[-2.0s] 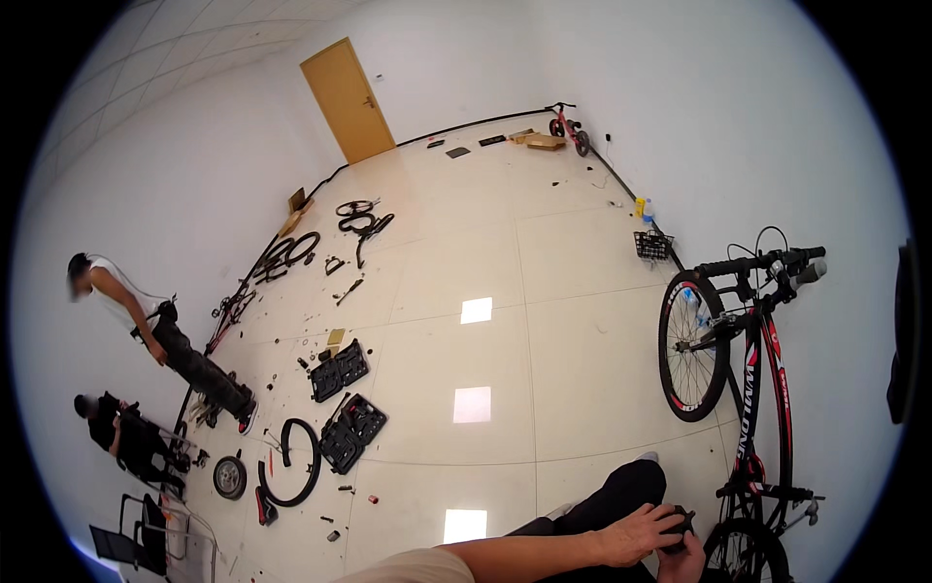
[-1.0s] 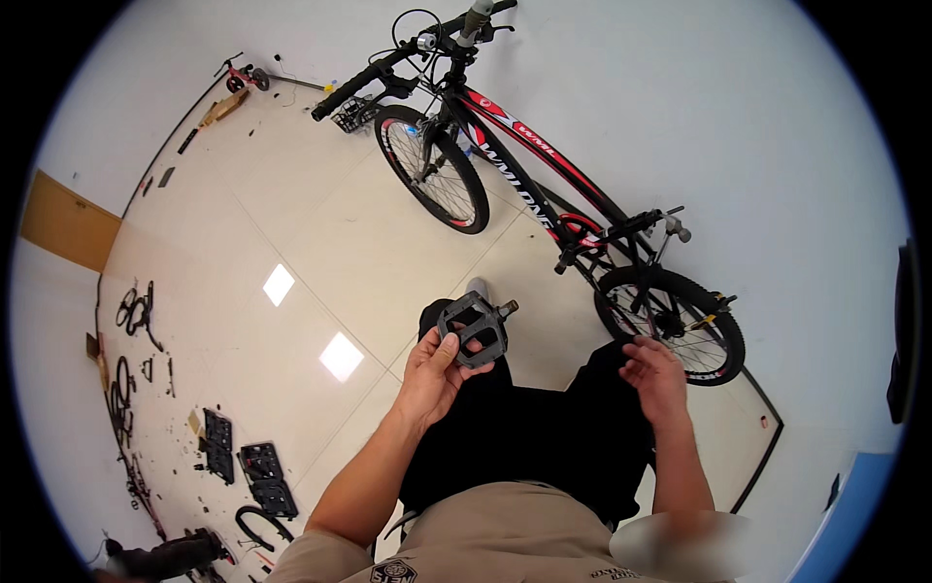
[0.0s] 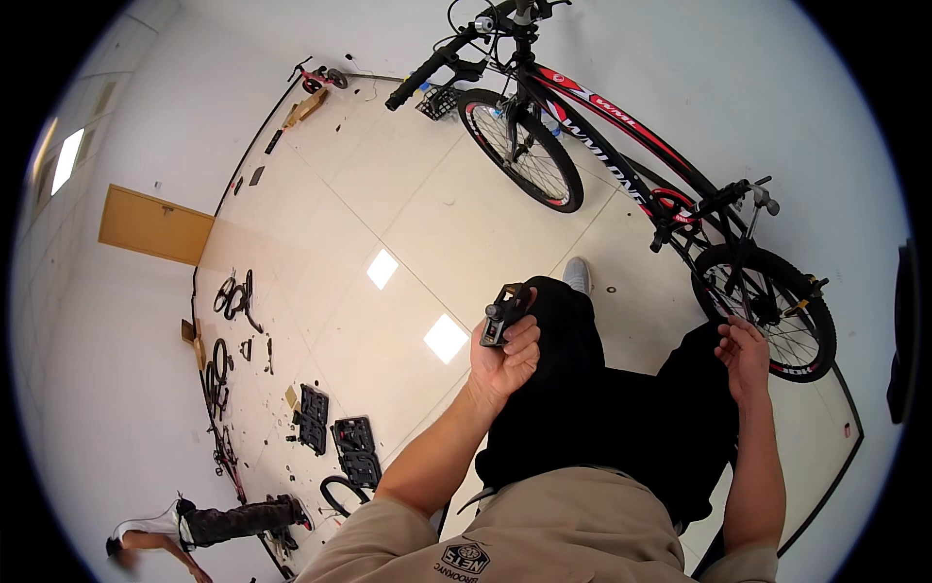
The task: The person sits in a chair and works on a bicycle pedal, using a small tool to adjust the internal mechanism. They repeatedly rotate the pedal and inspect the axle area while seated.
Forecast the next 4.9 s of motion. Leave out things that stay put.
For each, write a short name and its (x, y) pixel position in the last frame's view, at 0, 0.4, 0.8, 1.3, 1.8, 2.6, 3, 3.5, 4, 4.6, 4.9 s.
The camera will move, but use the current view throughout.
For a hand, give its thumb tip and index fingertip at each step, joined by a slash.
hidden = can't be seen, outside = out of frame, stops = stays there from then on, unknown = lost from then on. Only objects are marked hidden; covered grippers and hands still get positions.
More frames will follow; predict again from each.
black bicycle pedal: (505, 315) (505, 316) (512, 308) (522, 301) (531, 295) (537, 290) (537, 291) (536, 291) (535, 292) (543, 291) (543, 291)
left hand: (504, 306)/(532, 290) (505, 307)/(534, 289) (508, 303)/(536, 287) (509, 295)/(529, 295) (503, 289)/(527, 293) (517, 292)/(527, 288) (516, 291)/(530, 286) (510, 290)/(532, 292) (510, 290)/(531, 292) (522, 296)/(530, 290) (528, 299)/(530, 288)

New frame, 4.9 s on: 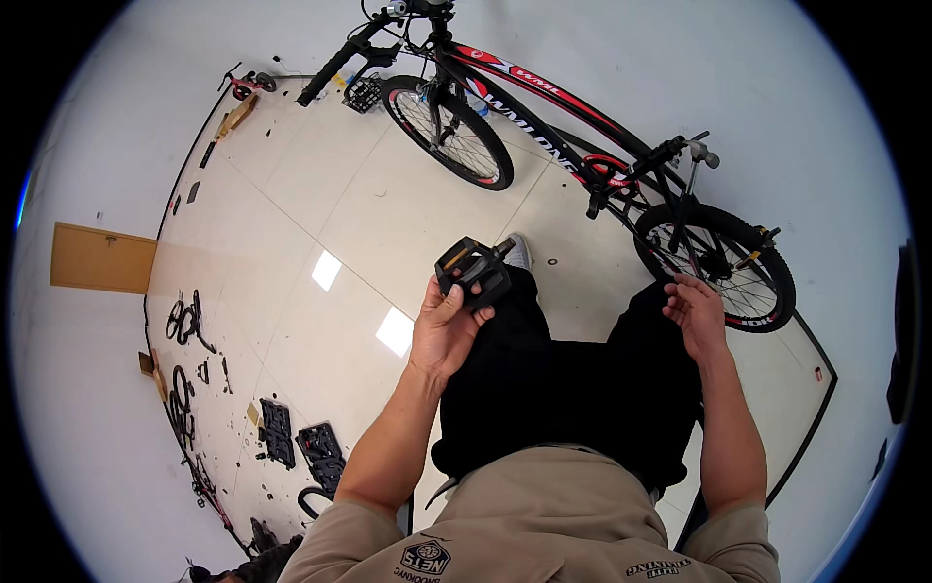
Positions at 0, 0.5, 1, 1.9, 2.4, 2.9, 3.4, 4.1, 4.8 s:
black bicycle pedal: (472, 274) (478, 279) (534, 322) (537, 324) stops
left hand: (457, 284)/(458, 272) (452, 281)/(471, 274) (504, 304)/(530, 306) (510, 305)/(532, 305) (513, 308)/(534, 307) (521, 316)/(540, 311) (517, 311)/(539, 311) stops
right hand: (682, 283)/(675, 276) (680, 280)/(672, 274) (584, 339)/(586, 319) (584, 343)/(591, 339) (586, 342)/(591, 342) (598, 325)/(595, 350) (589, 338)/(598, 348) stops

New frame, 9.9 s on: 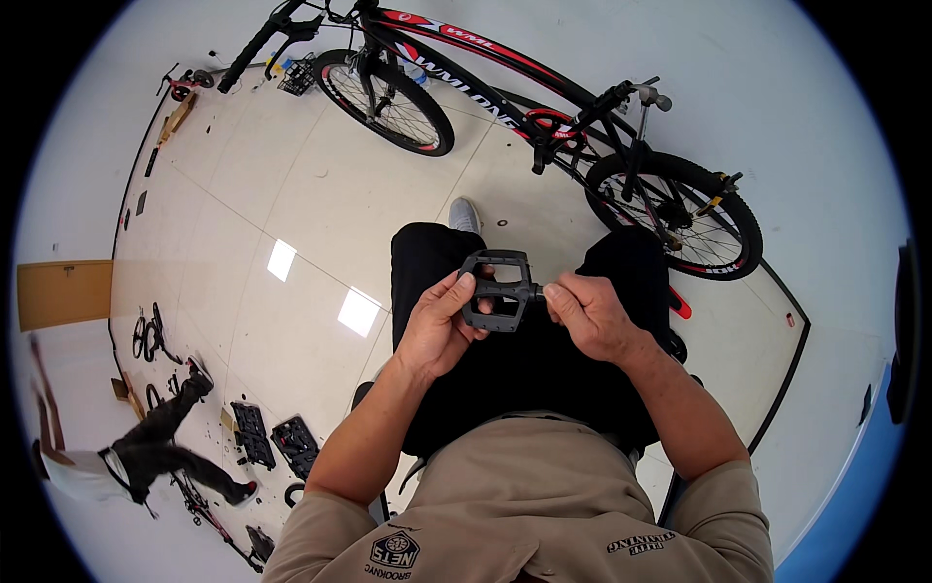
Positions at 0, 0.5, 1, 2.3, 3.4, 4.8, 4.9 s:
black bicycle pedal: (495, 290) (494, 289) (495, 290) (520, 284) (516, 279) (493, 293) (491, 292)
left hand: (467, 272)/(490, 272) (462, 269)/(487, 270) (467, 272)/(489, 271) (491, 270)/(503, 274) (486, 261)/(501, 267) (463, 276)/(485, 274) (462, 273)/(484, 271)
right hand: (547, 296)/(554, 306) (544, 300)/(551, 295) (544, 296)/(553, 298) (566, 289)/(568, 290) (563, 277)/(564, 275) (548, 294)/(549, 298) (549, 292)/(547, 294)

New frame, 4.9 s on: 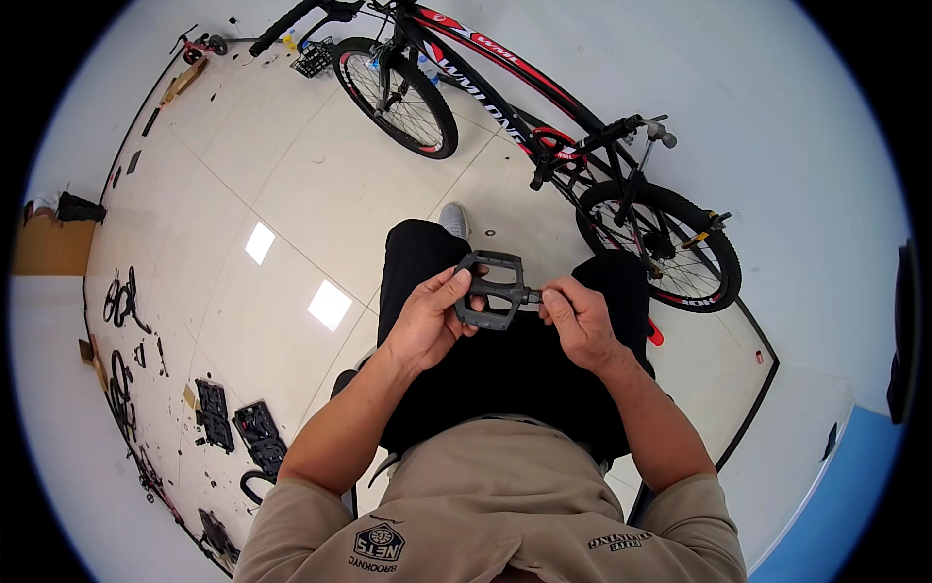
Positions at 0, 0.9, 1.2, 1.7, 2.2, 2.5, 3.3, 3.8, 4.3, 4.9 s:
right hand: (543, 296)/(540, 299) (539, 300)/(546, 317) (546, 294)/(538, 293) (552, 295)/(543, 287) (533, 312)/(536, 285) (533, 306)/(540, 302) stops

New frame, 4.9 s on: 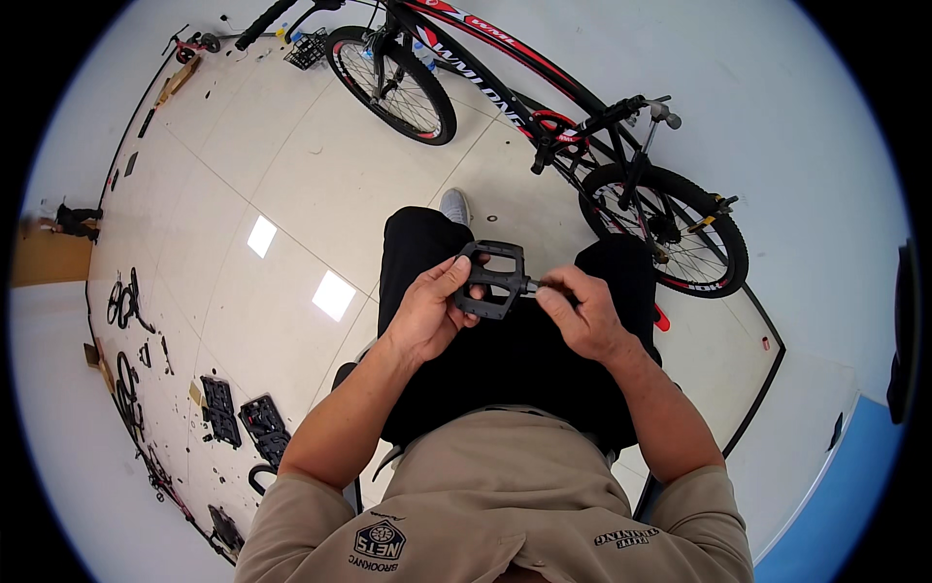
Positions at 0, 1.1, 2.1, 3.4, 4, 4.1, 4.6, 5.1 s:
black bicycle pedal: (491, 280) (493, 280) (494, 282) (522, 277) (493, 262) (480, 247) (496, 194) hidden
left hand: (463, 255)/(486, 259) (465, 256)/(487, 258) (468, 262)/(489, 262) (508, 280)/(508, 273) (484, 266)/(490, 253) (473, 257)/(479, 238) (500, 223)/(484, 199) (534, 205)/(537, 192)
right hand: (541, 292)/(548, 295) (544, 289)/(547, 297) (545, 289)/(547, 298) (579, 263)/(569, 269) (583, 252)/(575, 269) (582, 248)/(574, 259) (557, 209)/(553, 213) (434, 201)/(435, 208)

